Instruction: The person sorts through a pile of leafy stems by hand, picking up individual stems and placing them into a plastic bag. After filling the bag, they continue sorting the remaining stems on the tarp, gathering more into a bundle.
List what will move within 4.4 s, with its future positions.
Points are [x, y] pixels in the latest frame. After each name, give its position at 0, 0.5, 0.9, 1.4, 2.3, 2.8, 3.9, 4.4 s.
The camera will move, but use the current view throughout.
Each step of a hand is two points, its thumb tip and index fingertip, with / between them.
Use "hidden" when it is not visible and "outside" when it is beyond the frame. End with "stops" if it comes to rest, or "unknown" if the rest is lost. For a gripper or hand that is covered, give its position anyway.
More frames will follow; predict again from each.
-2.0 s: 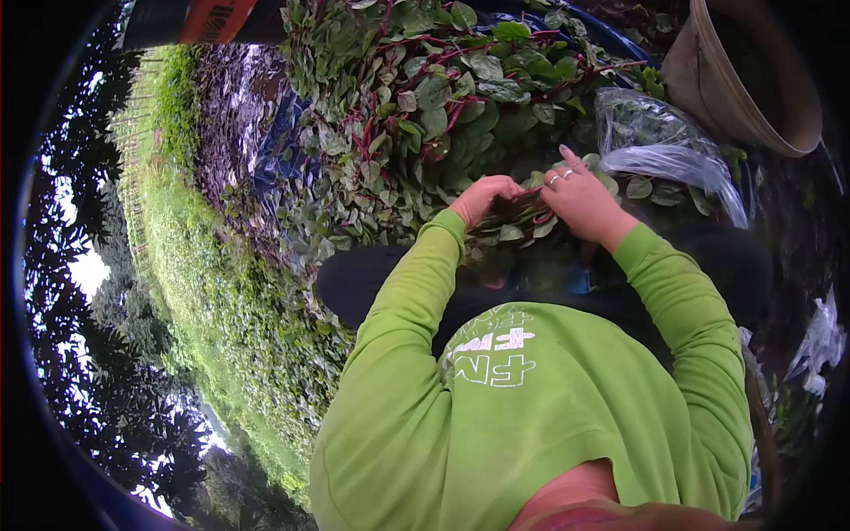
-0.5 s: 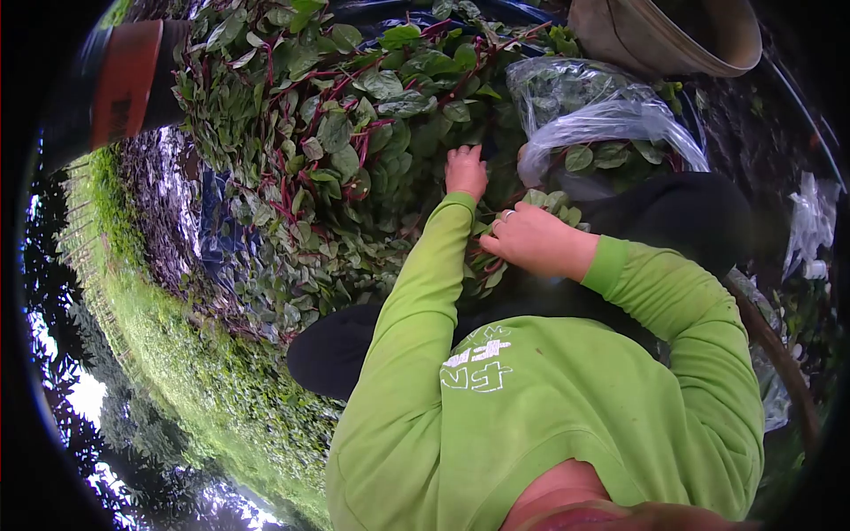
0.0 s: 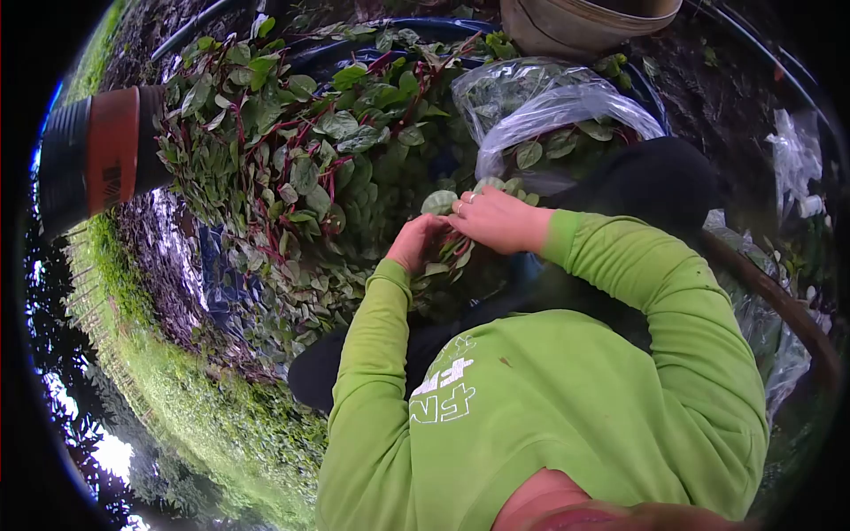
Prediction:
large bunch of leafy red stems: [471, 239] [420, 177] outside [494, 128] [492, 85] [504, 128] [538, 104] [564, 125]
clear plastic bag: [551, 113] [551, 113] [551, 113] [551, 113] [551, 113] [551, 113] [559, 113] [563, 126]
left hand: [441, 220]/[454, 220] [331, 198]/[328, 183] [455, 118]/[444, 99] [489, 108]/[479, 104] [455, 92]/[466, 85] [457, 100]/[447, 104] [481, 39]/[482, 40] [463, 48]/[457, 51]
right hand: [477, 232]/[460, 218] [506, 157]/[484, 128] [693, 72]/[667, 2] [593, 167]/[572, 136] [588, 155]/[588, 115] [601, 193]/[585, 156] [614, 172]/[590, 155] [654, 183]/[667, 160]

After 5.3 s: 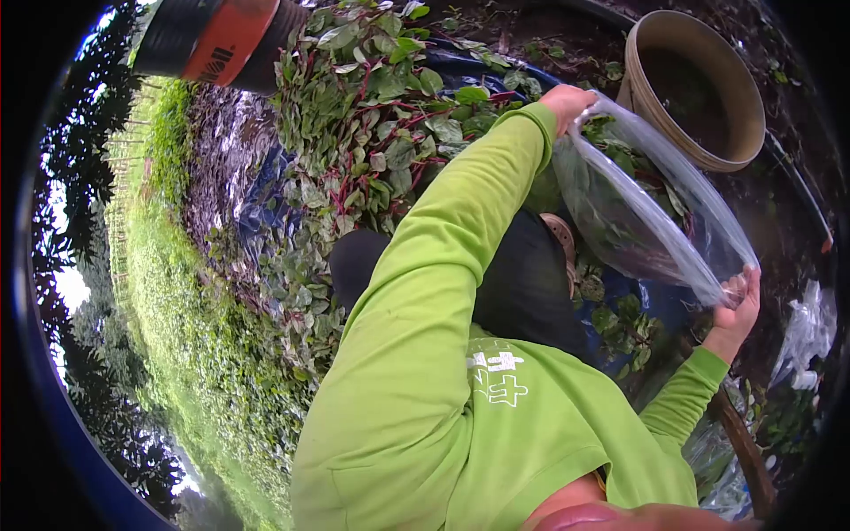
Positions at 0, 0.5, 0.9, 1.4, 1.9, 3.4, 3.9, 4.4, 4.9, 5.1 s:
clear plastic bag: [651, 206] [596, 162] stops
loose clump of leafy red stems: hidden [368, 190] [368, 190] [370, 179] [402, 141] [461, 122] [458, 123] [422, 125] stops
left hand: [598, 95]/[595, 106] [339, 230]/[300, 190] [350, 223]/[322, 171] [358, 210]/[335, 167] [415, 150]/[379, 104] [407, 123]/[412, 123] [431, 161]/[431, 128] [401, 182]/[387, 154] [446, 201]/[451, 184] [446, 194]/[451, 183]
right hand: [758, 269]/[748, 269] [616, 134]/[616, 98] [332, 164]/[365, 170] [339, 167]/[350, 171] [419, 104]/[421, 107] [519, 93]/[516, 85] [494, 143]/[509, 130] [524, 179]/[522, 176] [485, 195]/[481, 186] [488, 191]/[474, 175]

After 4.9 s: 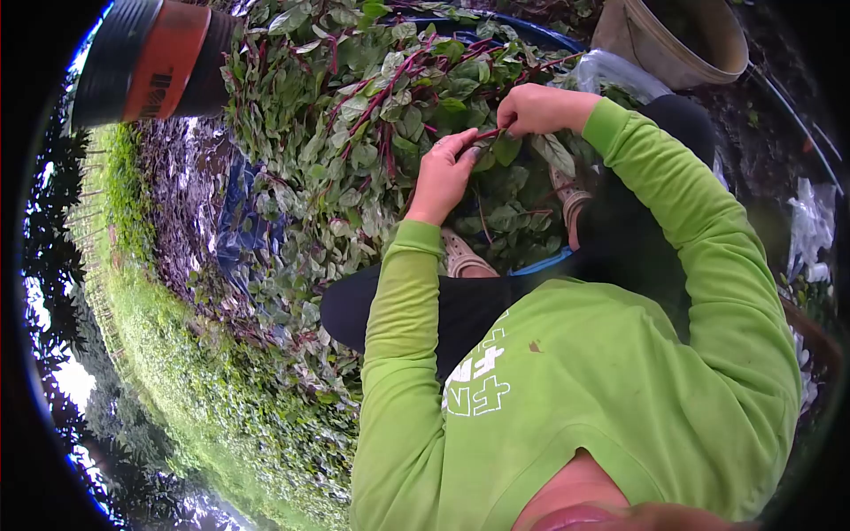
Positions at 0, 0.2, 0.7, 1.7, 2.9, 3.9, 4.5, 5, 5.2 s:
small bundle of leafy red stems: [494, 134] [490, 129] [466, 175] [461, 245] [574, 313] [464, 172] [475, 192] [454, 195] [449, 198]
left hand: [471, 151]/[471, 133] [468, 144]/[469, 131] [463, 173]/[466, 157] [348, 234]/[352, 230] [313, 226]/[319, 217] [384, 149]/[401, 157] [433, 170]/[434, 161] [412, 189]/[419, 206] [367, 188]/[383, 195]
right hand: [514, 136]/[505, 128] [518, 130]/[498, 116] [467, 169]/[473, 156] [475, 224]/[469, 222] [629, 374]/[588, 191] [455, 135]/[448, 130] [461, 157]/[458, 155] [455, 171]/[449, 172] [454, 173]/[443, 171]

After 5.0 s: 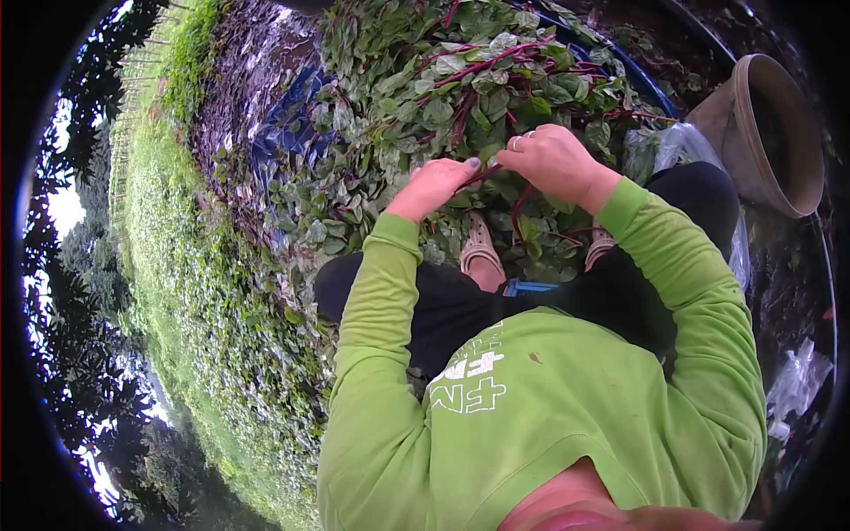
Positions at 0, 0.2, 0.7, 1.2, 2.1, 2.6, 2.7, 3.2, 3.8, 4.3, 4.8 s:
small bundle of leafy red stems: [507, 186] [503, 186] [504, 188] [507, 180] [506, 184] [520, 131] [519, 134] [520, 159] [495, 113] [479, 130] [485, 136]
left hand: [472, 162]/[469, 181] [430, 142]/[441, 155] [483, 145]/[496, 177] [445, 180]/[458, 186] [460, 177]/[461, 155] [502, 81]/[498, 84] [501, 55]/[493, 46] [432, 4]/[430, 2] [464, 59]/[466, 1] [465, 105]/[465, 76] [325, 138]/[353, 124]
right hand: [521, 165]/[515, 163] [519, 166]/[509, 160] [513, 168]/[503, 161] [521, 164]/[510, 158] [515, 170]/[511, 163] [544, 127]/[536, 121] [545, 129]/[541, 124] [537, 145]/[532, 132] [512, 110]/[496, 86] [501, 132]/[485, 111] [516, 137]/[501, 117]

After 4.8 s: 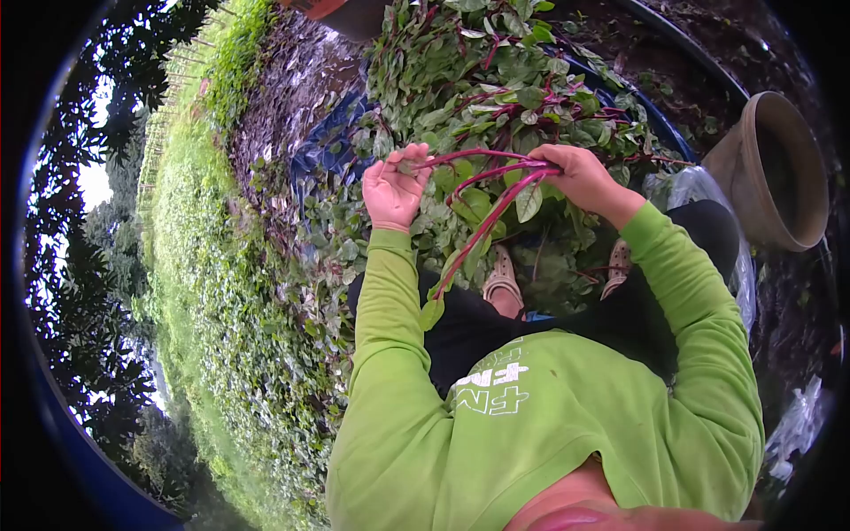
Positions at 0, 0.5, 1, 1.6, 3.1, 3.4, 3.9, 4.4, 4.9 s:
small bundle of leafy red stems: [515, 175] [517, 183] [517, 195] [542, 207] [555, 210] [551, 209] [550, 201] [545, 211] [539, 201]
left hand: [374, 163]/[400, 154] [452, 181]/[463, 184] [412, 208]/[419, 208] [512, 187]/[521, 188] [518, 129]/[509, 127] [534, 118]/[519, 117] [531, 172]/[524, 172] [534, 174]/[543, 171] [493, 161]/[489, 146]
right hand: [542, 178]/[530, 159] [546, 180]/[532, 161] [543, 185]/[532, 176] [556, 176]/[547, 162] [574, 187]/[572, 186] [574, 187]/[571, 185] [568, 180]/[547, 153] [559, 195]/[547, 186] [562, 186]/[557, 183]

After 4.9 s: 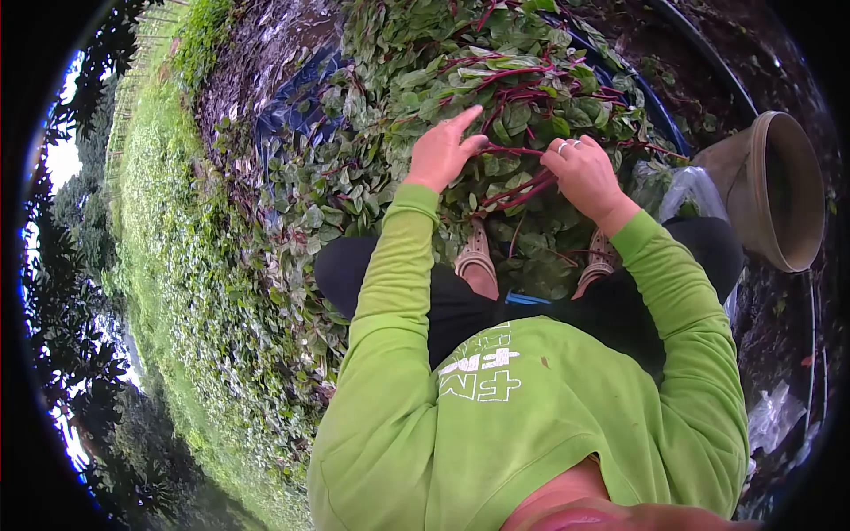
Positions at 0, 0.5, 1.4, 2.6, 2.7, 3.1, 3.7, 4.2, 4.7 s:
small bundle of leafy red stems: [529, 183] [532, 189] [506, 235] [526, 180] [534, 174] [536, 174] [523, 181] [532, 182] [530, 178]
single leafy red stem: hidden hidden hidden hidden hidden [497, 59] [508, 58] [521, 41] [536, 85]
left hand: [481, 134]/[477, 116] [509, 178]/[491, 182] [359, 152]/[332, 159] [522, 92]/[527, 72] [519, 79]/[523, 65] [459, 102]/[460, 54] [478, 126]/[490, 105] [490, 55]/[494, 49] [486, 101]/[492, 96]
right hand: [557, 169]/[552, 165] [557, 173]/[548, 162] [524, 211]/[521, 204] [557, 164]/[553, 157] [561, 158]/[557, 153] [564, 160]/[553, 150] [544, 165]/[539, 159] [557, 160]/[554, 153] [557, 152]/[554, 142]

